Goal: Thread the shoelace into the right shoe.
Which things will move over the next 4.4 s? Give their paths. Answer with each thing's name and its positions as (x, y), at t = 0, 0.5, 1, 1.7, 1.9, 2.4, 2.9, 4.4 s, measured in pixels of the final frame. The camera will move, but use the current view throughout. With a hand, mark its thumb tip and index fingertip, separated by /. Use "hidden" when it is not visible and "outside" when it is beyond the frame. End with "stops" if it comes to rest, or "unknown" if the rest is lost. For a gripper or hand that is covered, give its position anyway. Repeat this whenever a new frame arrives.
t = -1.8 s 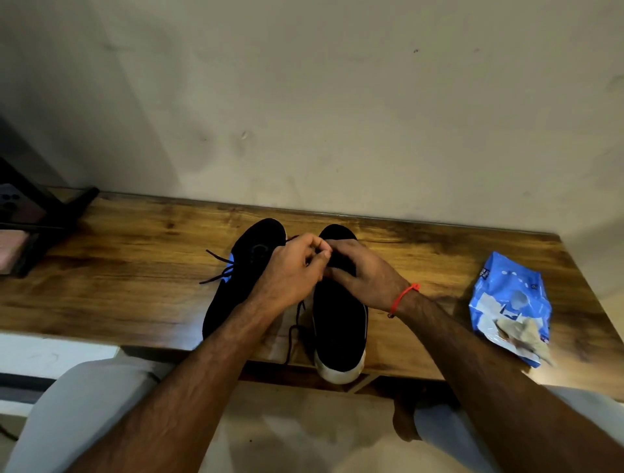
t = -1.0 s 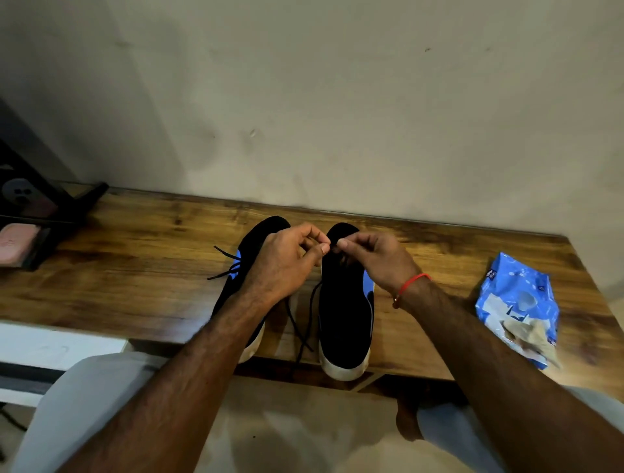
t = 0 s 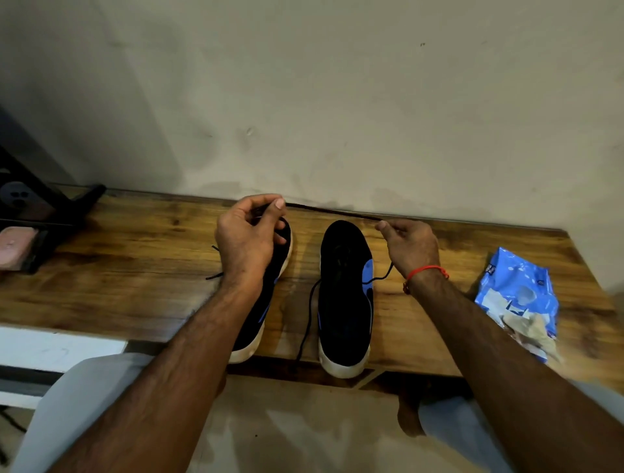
black shoelace: (356, 215) (319, 234) (343, 265) (348, 275) (349, 276) (347, 273) (345, 276) (364, 274)
left hand: (278, 202)/(276, 198) (273, 190)/(265, 189) (349, 255)/(349, 242) (350, 277)/(344, 272) (348, 280)/(341, 275) (343, 277)/(342, 272) (340, 279)/(338, 271) (326, 271)/(308, 267)
right hand: (381, 218)/(379, 223) (357, 239)/(342, 208) (345, 280)/(351, 276) (356, 280)/(350, 283) (359, 279)/(352, 283) (359, 273)/(351, 278) (353, 278)/(348, 282) (383, 273)/(384, 258)

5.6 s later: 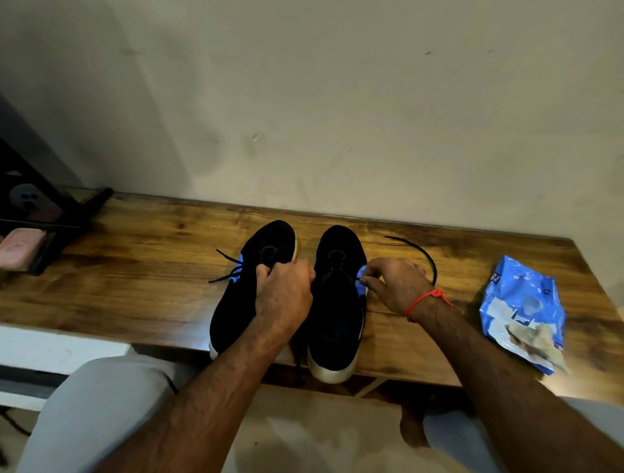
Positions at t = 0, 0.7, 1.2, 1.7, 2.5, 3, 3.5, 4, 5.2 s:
black shoelace: (359, 280) (347, 233) (360, 130) (361, 125) (342, 257) (345, 273) (332, 275) (325, 278) (309, 271)
left hand: (306, 272)/(314, 273) (337, 214)/(346, 222) (322, 93)/(335, 67) outside (283, 42)/(301, 73) (294, 327)/(299, 320) (334, 275)/(321, 276) (318, 272)/(322, 280) (271, 227)/(279, 227)
right hand: (363, 275)/(364, 280) (351, 210)/(343, 214) (403, 81)/(372, 36) outside (399, 79)/(384, 81) (365, 248)/(355, 249) (334, 268)/(334, 269) (328, 281)/(333, 281) (322, 281)/(327, 272)

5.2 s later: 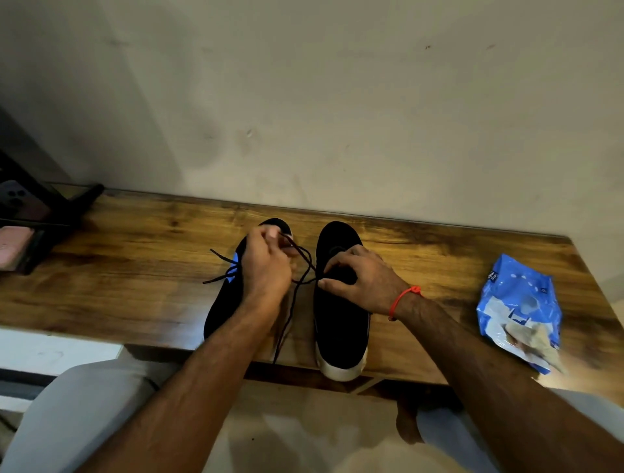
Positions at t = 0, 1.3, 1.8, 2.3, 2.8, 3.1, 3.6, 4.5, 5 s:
black shoelace: (306, 271) (307, 276) (304, 284) (313, 267) (309, 269) (314, 269) (325, 264) (343, 278) (342, 279)
left hand: (267, 226)/(275, 226) (300, 277)/(302, 267) (288, 302)/(289, 291) (316, 263)/(305, 265) (296, 216)/(302, 217) (316, 239)/(300, 265) (325, 242)/(323, 233) (344, 278)/(341, 269) (343, 276)/(341, 272)
right hand: (319, 281)/(324, 271) (323, 283)/(327, 269) (363, 257)/(345, 253) (344, 255)/(338, 252) (343, 245)/(341, 244) (351, 245)/(347, 239) (340, 277)/(342, 257) (351, 283)/(354, 285) (346, 284)/(354, 283)

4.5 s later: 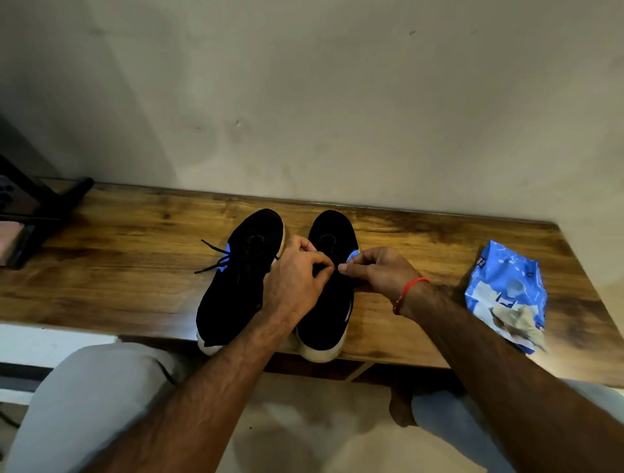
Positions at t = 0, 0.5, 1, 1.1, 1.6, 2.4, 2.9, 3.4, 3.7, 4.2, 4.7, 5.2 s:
black shoelace: (333, 265) (333, 267) (331, 268) (332, 267) (334, 263) (349, 259) (340, 258) (343, 262) (360, 260) (334, 258) stops
left hand: (335, 266)/(331, 257) (334, 263)/(332, 260) (335, 264)/(328, 256) (337, 265)/(330, 256) (331, 262)/(327, 253) (327, 265)/(312, 244) (323, 254)/(290, 237) (320, 254)/(305, 256) (319, 252)/(304, 261) (311, 247)/(311, 255) (311, 256)/(307, 264) (301, 252)/(299, 263)
right hand: (341, 270)/(345, 272) (337, 272)/(344, 270) (336, 269)/(342, 269) (336, 269)/(342, 268) (337, 264)/(342, 261) (364, 254)/(360, 255) (344, 262)/(339, 263) (345, 262)/(344, 261) (387, 267)/(387, 252) (348, 258)/(342, 253) (347, 273)/(346, 275) (357, 262)/(354, 266)

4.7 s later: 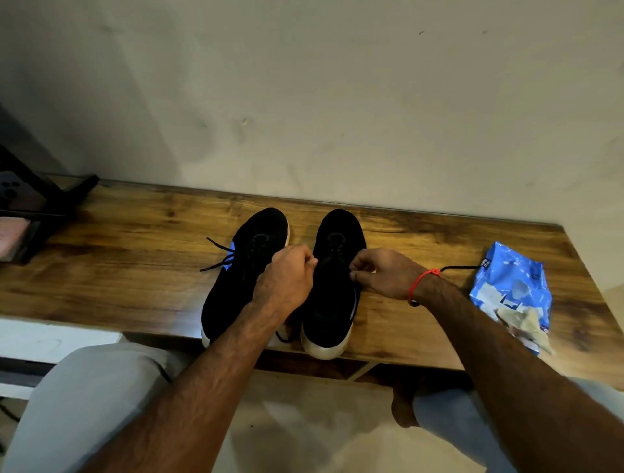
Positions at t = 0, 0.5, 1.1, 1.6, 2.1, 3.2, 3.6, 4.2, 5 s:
black shoelace: (337, 261) (337, 260) (339, 219) (357, 160) (379, 135) (342, 247) (339, 238) (334, 229) (336, 246)
left hand: (315, 255)/(312, 263) (306, 251)/(304, 262) (304, 191)/(303, 179) (325, 68)/(330, 55) outside (317, 235)/(315, 237) (310, 228)/(291, 222) (328, 233)/(328, 224) (331, 256)/(329, 254)
right hand: (352, 273)/(351, 274) (361, 262)/(359, 266) (371, 207)/(381, 200) (397, 100)/(386, 91) (413, 14)/(402, 22) (361, 235)/(356, 232) (366, 235)/(376, 264) (341, 243)/(330, 242) (339, 239)/(339, 248)

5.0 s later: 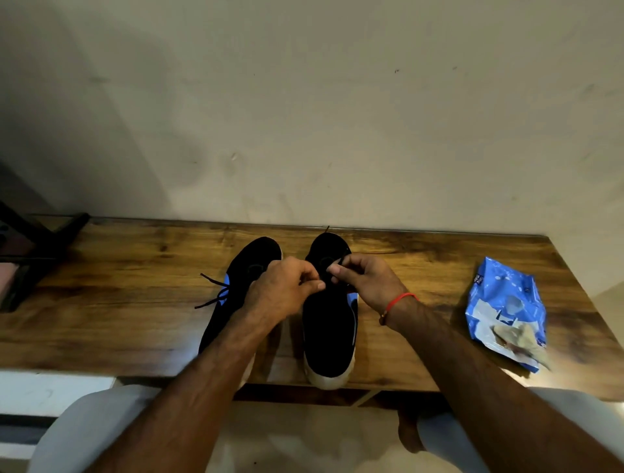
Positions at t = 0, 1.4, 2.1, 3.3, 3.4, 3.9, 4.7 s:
black shoelace: (328, 275) (326, 268) (327, 274) (315, 261) (320, 261) (320, 274) (317, 274)
left hand: (323, 286)/(321, 284) (298, 244)/(299, 232) (307, 264)/(294, 280) (323, 252)/(323, 249) (328, 255)/(330, 251) (319, 286)/(315, 278) (286, 263)/(287, 265)
right hand: (330, 268)/(331, 277) (338, 274)/(336, 273) (331, 276)/(327, 273) (314, 274)/(305, 269) (312, 272)/(313, 284) (324, 267)/(325, 271) (338, 274)/(345, 282)

